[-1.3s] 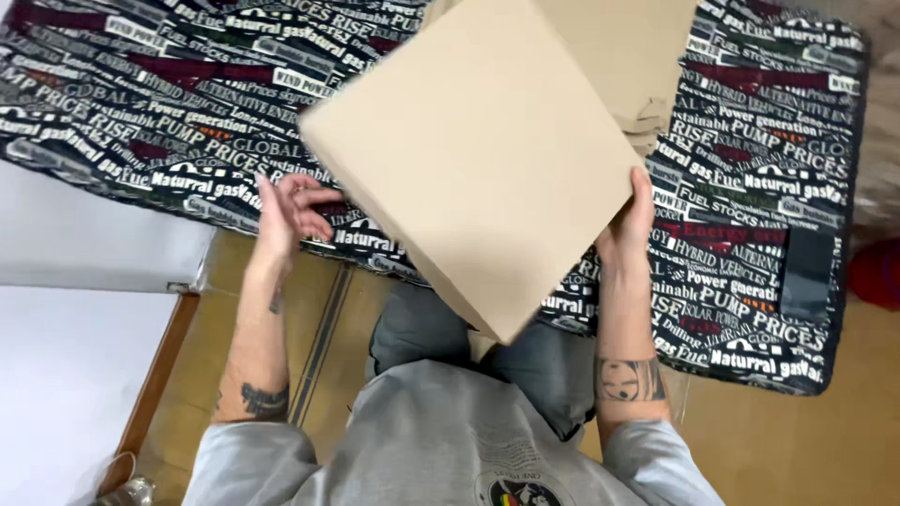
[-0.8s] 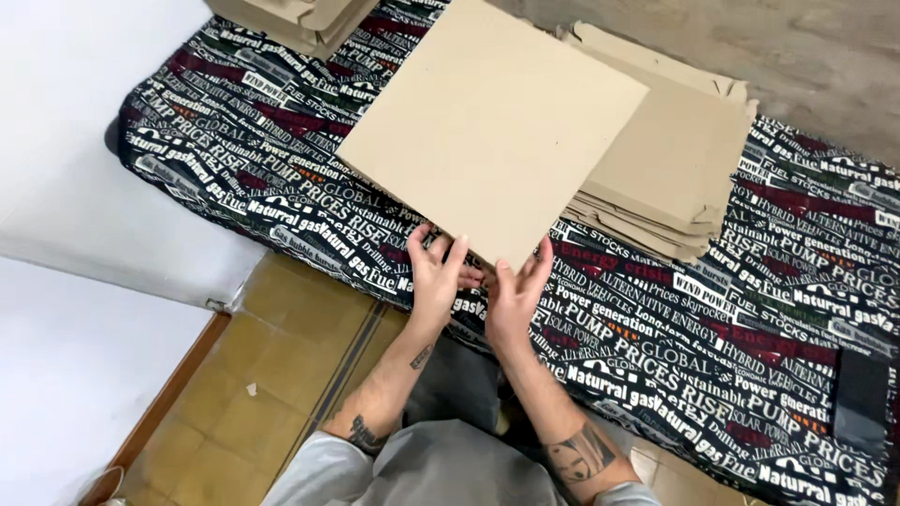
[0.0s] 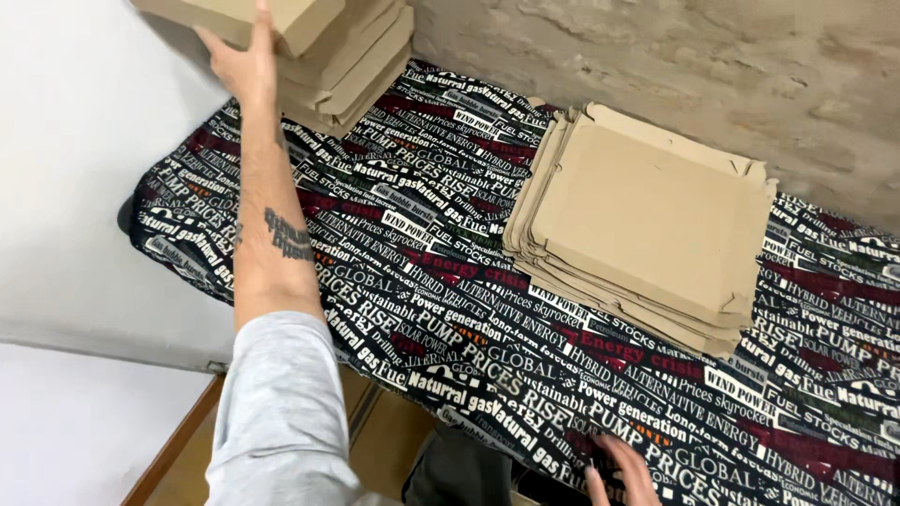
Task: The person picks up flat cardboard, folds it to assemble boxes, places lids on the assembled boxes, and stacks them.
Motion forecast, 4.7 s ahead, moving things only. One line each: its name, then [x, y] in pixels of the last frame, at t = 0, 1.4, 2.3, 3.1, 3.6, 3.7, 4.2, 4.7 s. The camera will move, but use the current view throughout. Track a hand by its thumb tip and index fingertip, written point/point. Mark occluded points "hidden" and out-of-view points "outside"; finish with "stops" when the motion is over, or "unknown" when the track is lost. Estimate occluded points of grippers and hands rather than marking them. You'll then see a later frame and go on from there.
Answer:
closed brown cardboard box: [246, 14] [406, 101] [406, 101] hidden hidden hidden hidden hidden
cardboard box lid with small hole: [654, 218] [655, 215] [667, 245] [643, 365] [641, 376] [623, 388] [640, 429] [666, 448]
left hand: [270, 12]/[198, 31] [670, 325]/[671, 304] [684, 338]/[692, 341] [563, 505]/[561, 500] outside/[572, 478] outside/[550, 455] outside outside
right hand: [591, 467]/[603, 439] [621, 481]/[640, 465] [689, 499]/[716, 484] [611, 489]/[616, 477] outside outside outside outside

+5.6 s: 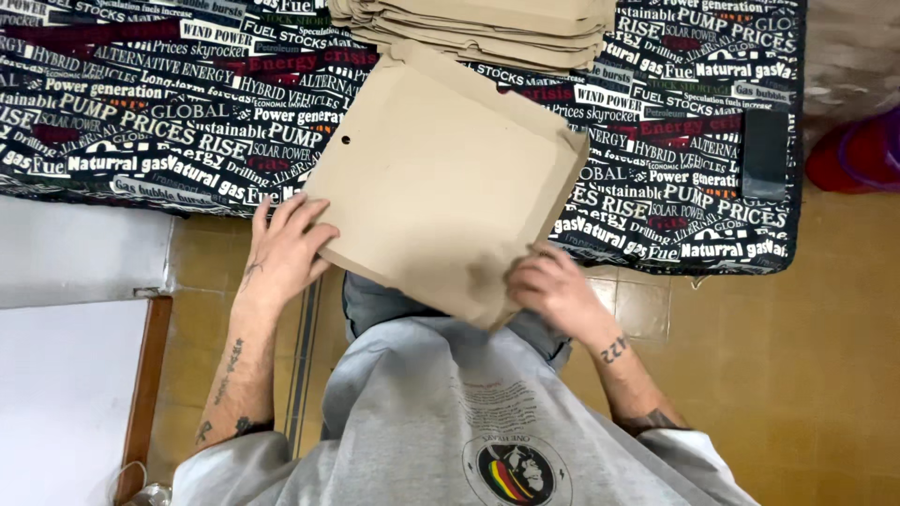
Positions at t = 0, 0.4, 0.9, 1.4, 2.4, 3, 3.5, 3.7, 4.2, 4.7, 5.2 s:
cardboard box lid with small hole: [443, 183] [505, 156] [513, 159] [524, 164] [517, 163] [524, 164] [503, 173] [375, 161] [195, 131] [116, 101] [128, 113]
cardboard box base: [481, 11] [481, 11] [481, 11] [481, 11] [481, 11] [481, 11] [481, 11] [481, 11] [481, 11] [481, 11] outside
left hand: [328, 261]/[335, 236] [416, 261]/[412, 255] [406, 264]/[407, 263] [432, 263]/[443, 247] [406, 260]/[408, 259] [434, 263]/[443, 254] [400, 254]/[400, 251] [274, 269]/[271, 258] [99, 230]/[92, 228] [150, 51]/[144, 12] [490, 28]/[493, 6]
right hand: [509, 292]/[512, 295] [472, 268]/[468, 259] [485, 256]/[479, 251] [481, 267]/[470, 266] [472, 260]/[463, 255] [471, 259]/[463, 260] [451, 266]/[443, 262] [524, 253]/[533, 231] [580, 203]/[588, 185] [583, 193]/[591, 175] [592, 188]/[599, 171]

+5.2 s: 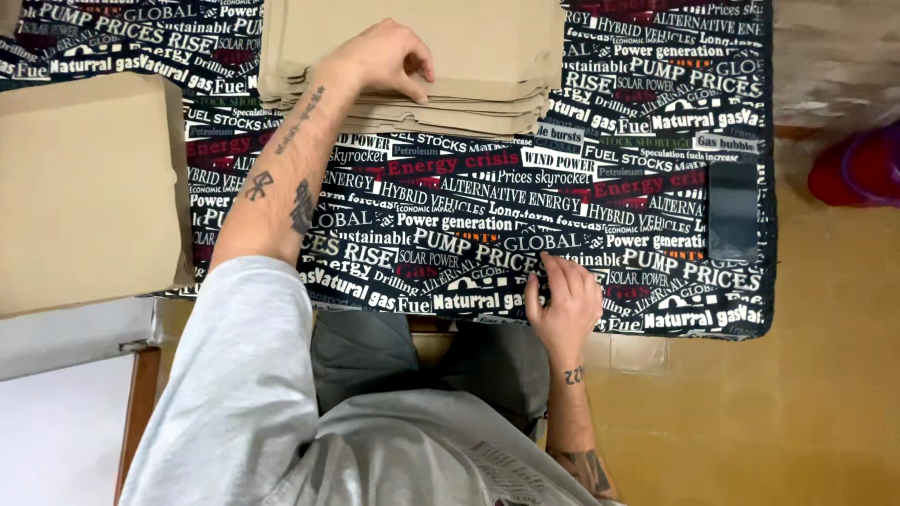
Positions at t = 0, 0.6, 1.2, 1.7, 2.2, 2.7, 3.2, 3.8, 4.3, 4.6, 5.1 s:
cardboard box base: [415, 31] [409, 32] [387, 184] [386, 228] [382, 229] [389, 234] [387, 268] [427, 265] [436, 263] [444, 261] [387, 302]
left hand: [424, 105]/[427, 82] [412, 67]/[423, 68] [426, 258]/[432, 255] [310, 337]/[309, 322] [332, 323]/[331, 321] [327, 320]/[337, 302] [343, 345]/[338, 341] [350, 347]/[349, 344] [370, 345]/[368, 341] [378, 348]/[377, 341] [292, 311]/[295, 284]
right hand: [535, 271]/[542, 253] [540, 275]/[540, 257] [466, 294]/[471, 272] [483, 305]/[465, 297] [404, 313]/[398, 307] [405, 331]/[397, 335] [428, 346]/[427, 322] [424, 349]/[420, 343] [422, 350]/[416, 346] [422, 351]/[416, 346] [431, 412]/[425, 421]

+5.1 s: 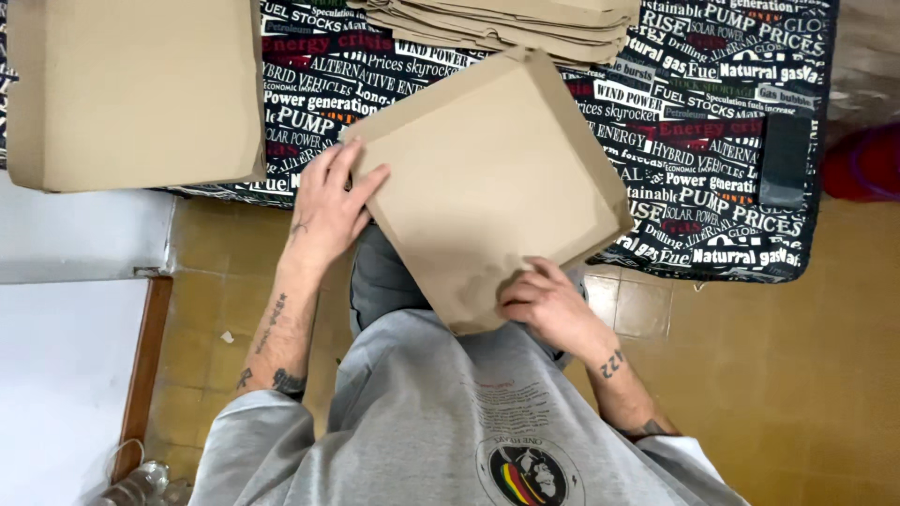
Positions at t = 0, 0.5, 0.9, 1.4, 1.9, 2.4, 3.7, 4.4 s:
cardboard box lid with small hole: [143, 87] [143, 87] [143, 87] [143, 87] [148, 83] [272, 122] [488, 151] [484, 137]
cardboard box base: [485, 190] [552, 173] [554, 173] [535, 172] [476, 156] [509, 189] [466, 269] hidden
left hand: [373, 205]/[385, 173] [439, 247]/[435, 245] [434, 251]/[440, 251] [412, 244]/[405, 217] [267, 146]/[258, 144] [236, 285]/[139, 320] [364, 195]/[338, 182] outside/[376, 12]
right hand: [511, 303]/[501, 314] [506, 270]/[504, 252] [504, 271]/[496, 267] [474, 282]/[463, 280] [416, 262]/[413, 251] [576, 253]/[599, 192] [562, 230]/[592, 201] [585, 62]/[594, 84]

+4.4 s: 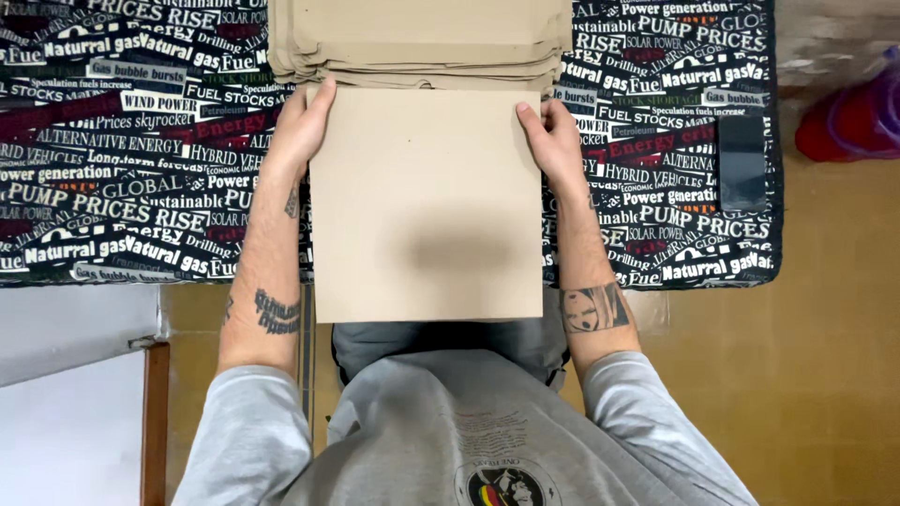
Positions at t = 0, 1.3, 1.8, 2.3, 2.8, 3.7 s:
cardboard box lid with small hole: [427, 205] [434, 212] [436, 239] [424, 276] [396, 290] [172, 154]
cardboard box base: hidden hidden [446, 120] [432, 161] [394, 172] hidden
left hand: [329, 79]/[306, 89] [340, 102]/[323, 123] [354, 127]/[343, 134] [337, 177]/[335, 173] [297, 167]/[305, 165] [332, 389]/[300, 280]
right hand: [522, 106]/[536, 126] [526, 109]/[541, 111] [520, 126]/[528, 126] [519, 161]/[566, 119] [494, 181]/[501, 160] [415, 161]/[418, 159]

